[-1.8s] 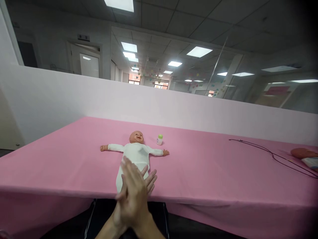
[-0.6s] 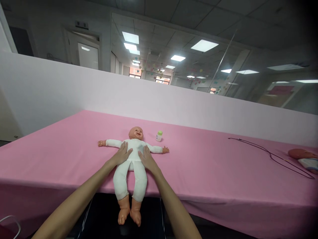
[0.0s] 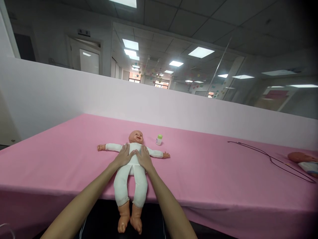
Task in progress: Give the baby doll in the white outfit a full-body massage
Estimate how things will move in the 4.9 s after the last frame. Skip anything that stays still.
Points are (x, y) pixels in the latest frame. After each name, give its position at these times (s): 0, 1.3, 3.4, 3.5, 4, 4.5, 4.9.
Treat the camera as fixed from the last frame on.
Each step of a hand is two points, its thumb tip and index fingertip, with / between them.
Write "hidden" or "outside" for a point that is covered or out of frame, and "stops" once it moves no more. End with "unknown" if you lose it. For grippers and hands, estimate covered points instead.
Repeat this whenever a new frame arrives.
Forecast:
left hand: (134, 151)/(129, 145) (139, 152)/(136, 146) (117, 228)/(126, 219) (113, 221)/(122, 212) (125, 154)/(126, 154) (102, 204)/(106, 198) (122, 154)/(123, 154)

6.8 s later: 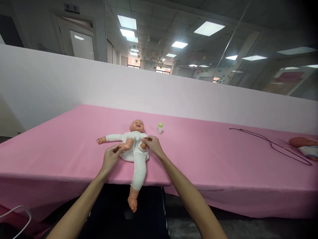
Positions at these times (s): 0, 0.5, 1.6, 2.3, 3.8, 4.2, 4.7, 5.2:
left hand: (125, 146)/(126, 145) (110, 195)/(112, 187) (119, 171)/(121, 167) (114, 190)/(116, 184) (129, 147)/(130, 145) (115, 189)/(117, 183) (128, 144)/(129, 143) (109, 201)/(111, 193)
right hand: (143, 138)/(147, 143) (162, 134)/(165, 139) (153, 131)/(154, 134) (163, 133)/(166, 137) (144, 138)/(147, 142) (162, 134)/(165, 140) (143, 137)/(147, 141) (162, 134)/(166, 138)

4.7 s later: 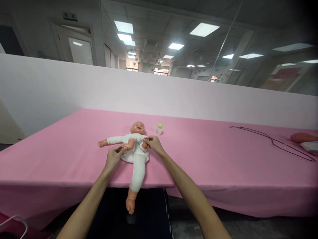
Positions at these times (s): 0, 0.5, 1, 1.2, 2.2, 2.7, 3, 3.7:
left hand: (128, 146)/(129, 146) (110, 205)/(112, 197) (127, 147)/(127, 145) (122, 160)/(122, 157) (110, 165)/(111, 161) unknown
right hand: (143, 138)/(147, 143) (162, 135)/(165, 139) (140, 140)/(145, 144) (150, 134)/(153, 138) (166, 162)/(168, 154) (167, 150)/(164, 149) (167, 148)/(166, 141) (150, 204)/(150, 186)

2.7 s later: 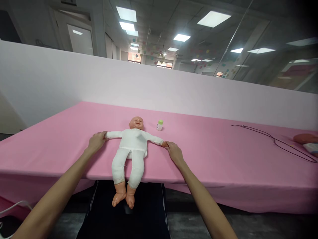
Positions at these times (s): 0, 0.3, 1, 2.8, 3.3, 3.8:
right hand: (167, 146)/(164, 145) (168, 144)/(167, 138) (148, 199)/(149, 180) (142, 157)/(143, 149) (139, 156)/(139, 150) (144, 198)/(141, 183)

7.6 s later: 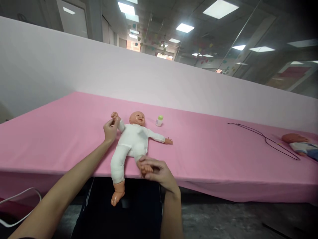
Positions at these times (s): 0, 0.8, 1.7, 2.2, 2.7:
left hand: (118, 119)/(118, 126) (116, 119)/(115, 127) (113, 117)/(114, 125) (126, 125)/(126, 126) (110, 123)/(100, 117)
right hand: (143, 178)/(139, 164) (148, 195)/(140, 178) (145, 189)/(138, 173) (138, 164)/(138, 153) (156, 211)/(138, 193)

